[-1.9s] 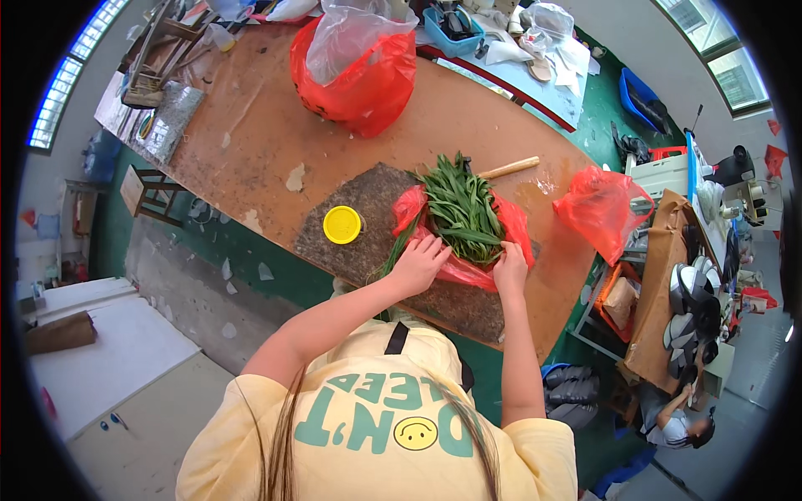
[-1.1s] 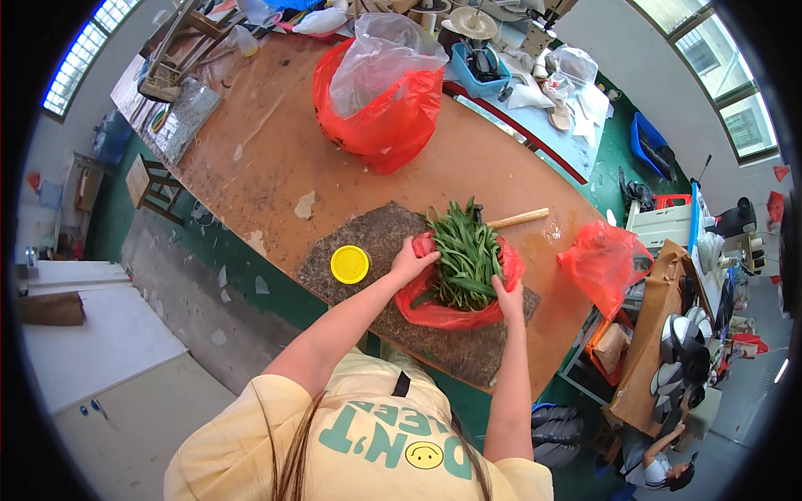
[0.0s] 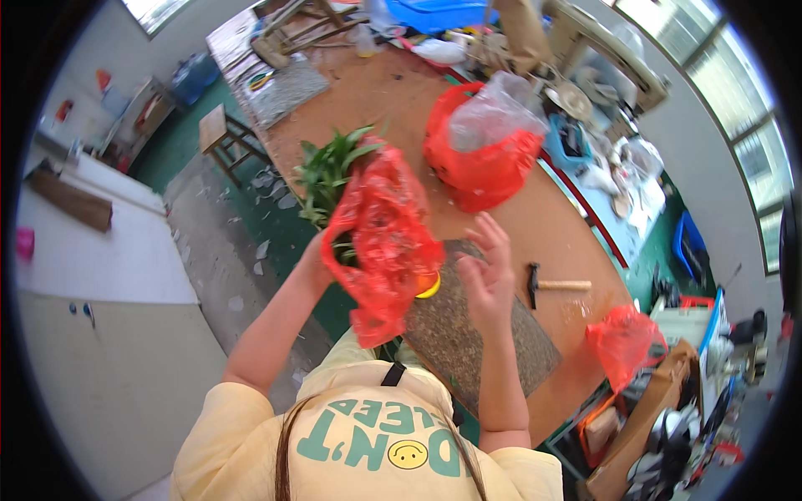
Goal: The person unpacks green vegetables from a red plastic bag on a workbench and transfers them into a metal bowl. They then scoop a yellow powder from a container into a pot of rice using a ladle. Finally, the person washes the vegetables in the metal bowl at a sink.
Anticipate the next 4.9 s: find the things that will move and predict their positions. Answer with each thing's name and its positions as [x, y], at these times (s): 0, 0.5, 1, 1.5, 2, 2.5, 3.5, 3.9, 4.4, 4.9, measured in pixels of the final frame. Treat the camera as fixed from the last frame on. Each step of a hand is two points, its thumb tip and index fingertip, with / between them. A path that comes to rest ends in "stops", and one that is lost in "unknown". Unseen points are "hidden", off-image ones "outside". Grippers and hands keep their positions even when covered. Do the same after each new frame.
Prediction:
red plastic bag of leafy greens: [370, 228] [184, 292] [160, 254] hidden hidden hidden [102, 154] [94, 177] [79, 202] [69, 239]
can of yellow powder: [424, 286] [386, 274] [221, 189] [97, 132] [88, 104] [91, 89] [108, 105] [92, 145] [81, 168] [63, 205]
yellow plastic lid: [426, 284] [392, 265] [218, 178] [93, 129] hidden hidden [106, 103] [90, 142] [79, 165] [61, 202]
left hand: [355, 209]/[375, 198] [175, 300]/[181, 291] [152, 261]/[158, 256] unknown
right hand: [448, 262]/[473, 220] [392, 275]/[405, 244] [229, 192]/[236, 166] [108, 126]/[98, 131] [89, 103]/[84, 106] [97, 84]/[91, 84] [112, 103]/[108, 105] [95, 142]/[91, 146] [83, 166]/[81, 167] [65, 202]/[63, 204]

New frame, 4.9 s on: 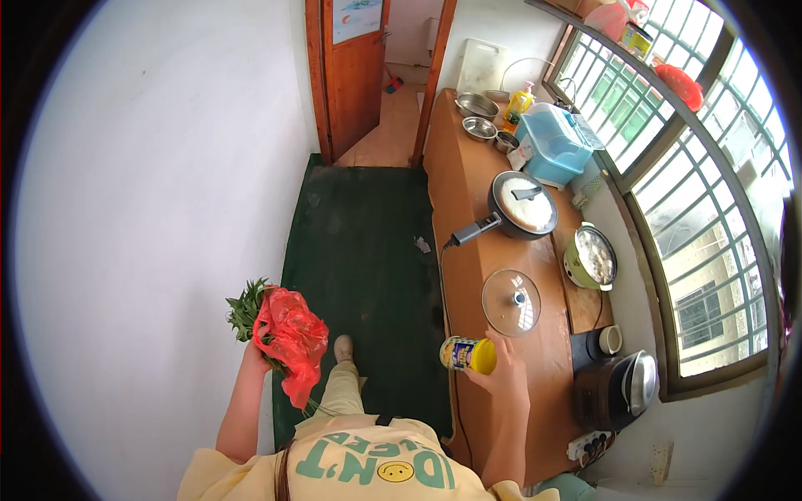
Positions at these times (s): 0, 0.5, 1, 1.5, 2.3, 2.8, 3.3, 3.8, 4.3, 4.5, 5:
red plastic bag of leafy greens: [283, 333] [371, 185] [453, 164] [486, 183] [490, 159] stops
can of yellow powder: [466, 354] [469, 224] [471, 162] [467, 150] [470, 140] [462, 144] [480, 137] [494, 139] [534, 152] [548, 162] [560, 173]
yellow plastic lid: [484, 357] [491, 243] [479, 175] [469, 160] [469, 148] [466, 137] [474, 171] [480, 199] [487, 182] stops
left hand: [271, 325]/[281, 317] [365, 169]/[369, 174] [457, 160]/[459, 160] [490, 176]/[490, 179] [458, 145]/[485, 140] [447, 144]/[475, 143] [468, 141]/[490, 133] [482, 144]/[503, 133] [524, 160]/[542, 145] [538, 169]/[556, 153] [550, 176]/[573, 162]
right hand: [470, 370]/[490, 337] [471, 236]/[498, 219] [468, 169]/[490, 162] [460, 150]/[485, 156] [476, 139]/[483, 147] [471, 131]/[478, 138] [478, 166]/[481, 166] [469, 187]/[475, 190] [569, 247]/[580, 252] [572, 257]/[573, 258] [578, 269]/[581, 269]

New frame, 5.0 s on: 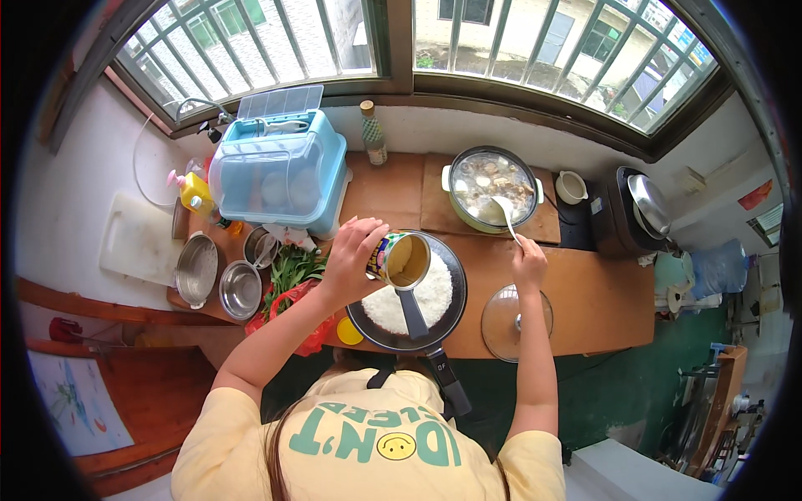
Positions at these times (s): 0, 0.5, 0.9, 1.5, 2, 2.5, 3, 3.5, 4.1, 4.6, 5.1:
can of yellow powder: [399, 259] [407, 244] [417, 246] [423, 225] [446, 203] [454, 195] [453, 188] [456, 191] [454, 191] [448, 191] [432, 197]
left hand: [390, 270]/[384, 225] [398, 263]/[400, 215] [401, 260]/[414, 218] [409, 239]/[418, 197] [431, 220]/[442, 181] [437, 211]/[451, 175] [450, 212]/[446, 172] [449, 213]/[445, 172] [451, 212]/[445, 173] [451, 215]/[438, 173] [440, 224]/[421, 181]

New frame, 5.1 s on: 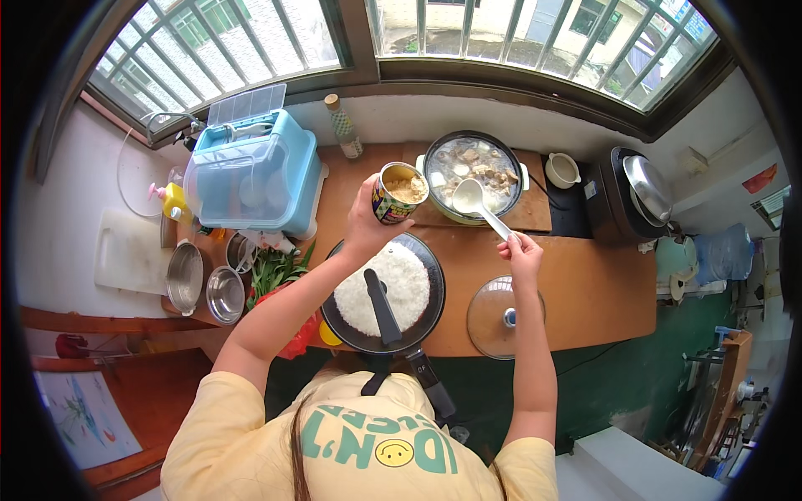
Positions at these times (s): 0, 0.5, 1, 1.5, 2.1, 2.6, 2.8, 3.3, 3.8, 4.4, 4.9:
can of yellow powder: [399, 193] [396, 198] [393, 203] [392, 205] [387, 208] [400, 225] [406, 231] [397, 228] [385, 239] [375, 238] [358, 233]
white plastic ladle: [477, 204] [484, 209] [459, 205] [471, 213] [469, 209] [465, 209] [463, 212] [468, 207] [467, 207] [478, 210] [476, 210]
right hand: [510, 234]/[504, 232] [521, 239]/[517, 234] [498, 232]/[497, 229] [516, 241]/[512, 237] [506, 237]/[504, 232] [496, 240]/[499, 231] [492, 237]/[502, 225] [504, 228]/[509, 223] [505, 226]/[507, 226] [512, 219]/[511, 219] [496, 224]/[510, 208]

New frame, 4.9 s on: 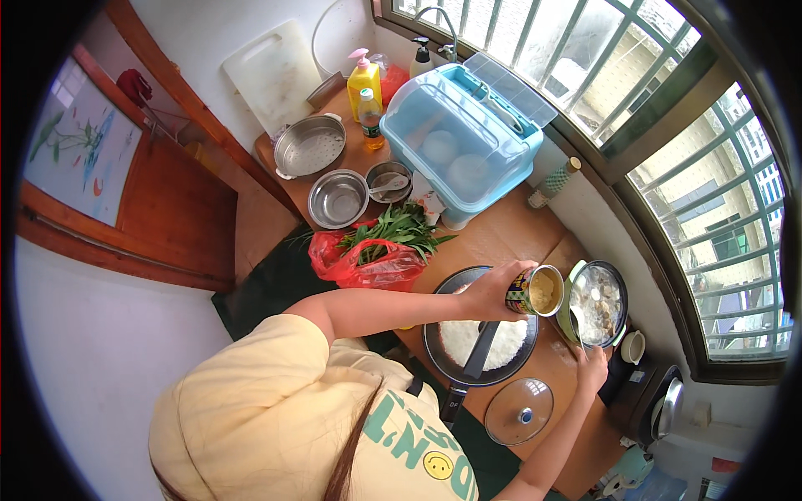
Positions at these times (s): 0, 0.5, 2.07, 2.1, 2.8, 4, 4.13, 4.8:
can of yellow powder: [535, 291] [446, 267] [261, 210] [259, 209] [246, 193] [252, 193] [254, 194] [273, 207]
white plastic ladle: [576, 328] [572, 307] hidden hidden hidden hidden hidden hidden
small floral-patterned spoon: [392, 184] [392, 184] [373, 173] [378, 180] [362, 110] [225, 170] [222, 172] [251, 187]
left hand: [524, 315]/[536, 265] [446, 295]/[440, 241] [272, 231]/[256, 198] [270, 230]/[255, 198] [255, 214]/[237, 174] [250, 221]/[252, 169] [250, 222]/[254, 170] [269, 236]/[276, 182]
right hand: [580, 350]/[596, 348] [565, 307]/[573, 305] [399, 185]/[403, 176] [400, 194]/[402, 189] [379, 147]/[381, 149] [270, 181]/[258, 166] [267, 182]/[256, 168] [296, 187]/[293, 182]

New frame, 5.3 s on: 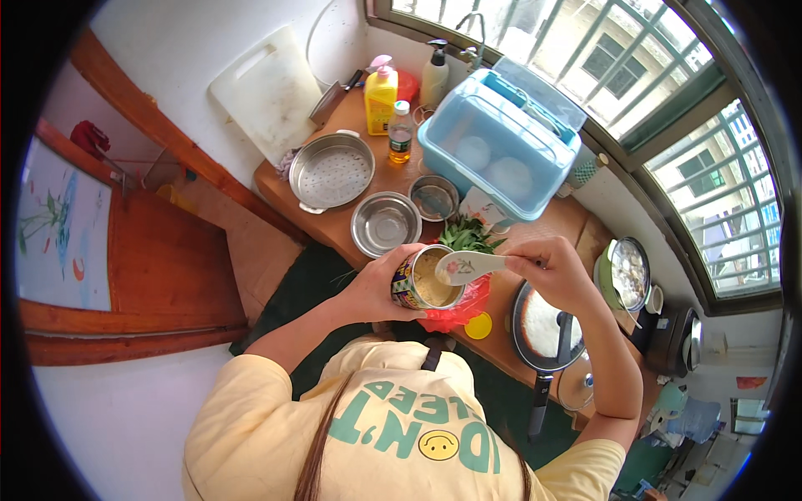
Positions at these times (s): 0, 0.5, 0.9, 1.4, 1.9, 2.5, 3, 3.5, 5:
can of yellow powder: [426, 278] [480, 296] [489, 310] [491, 317] [509, 309] [443, 294] [362, 242] [346, 222] [404, 279]
yellow plastic lid: [477, 326] [477, 326] [477, 326] [477, 326] [477, 326] [477, 326] [477, 326] hidden [414, 266]
small floral-patterned spoon: [466, 267] [644, 278] [654, 284] [660, 287] [655, 291] [633, 256] [437, 198] [422, 190] [422, 190]
left hand: [423, 316]/[428, 248] [475, 333]/[479, 272] [491, 347]/[486, 290] [496, 351]/[487, 295] [511, 345]/[501, 289] [459, 327]/[431, 276] [371, 274]/[351, 224] [351, 251]/[341, 204] [395, 304]/[419, 258]
right hand: [510, 262]/[506, 259] [641, 284]/[634, 287] [651, 289]/[650, 294] [651, 294]/[653, 293] [657, 297]/[658, 297] [629, 272]/[627, 270] [452, 214]/[447, 214] [453, 231]/[452, 231] [405, 295]/[425, 250]

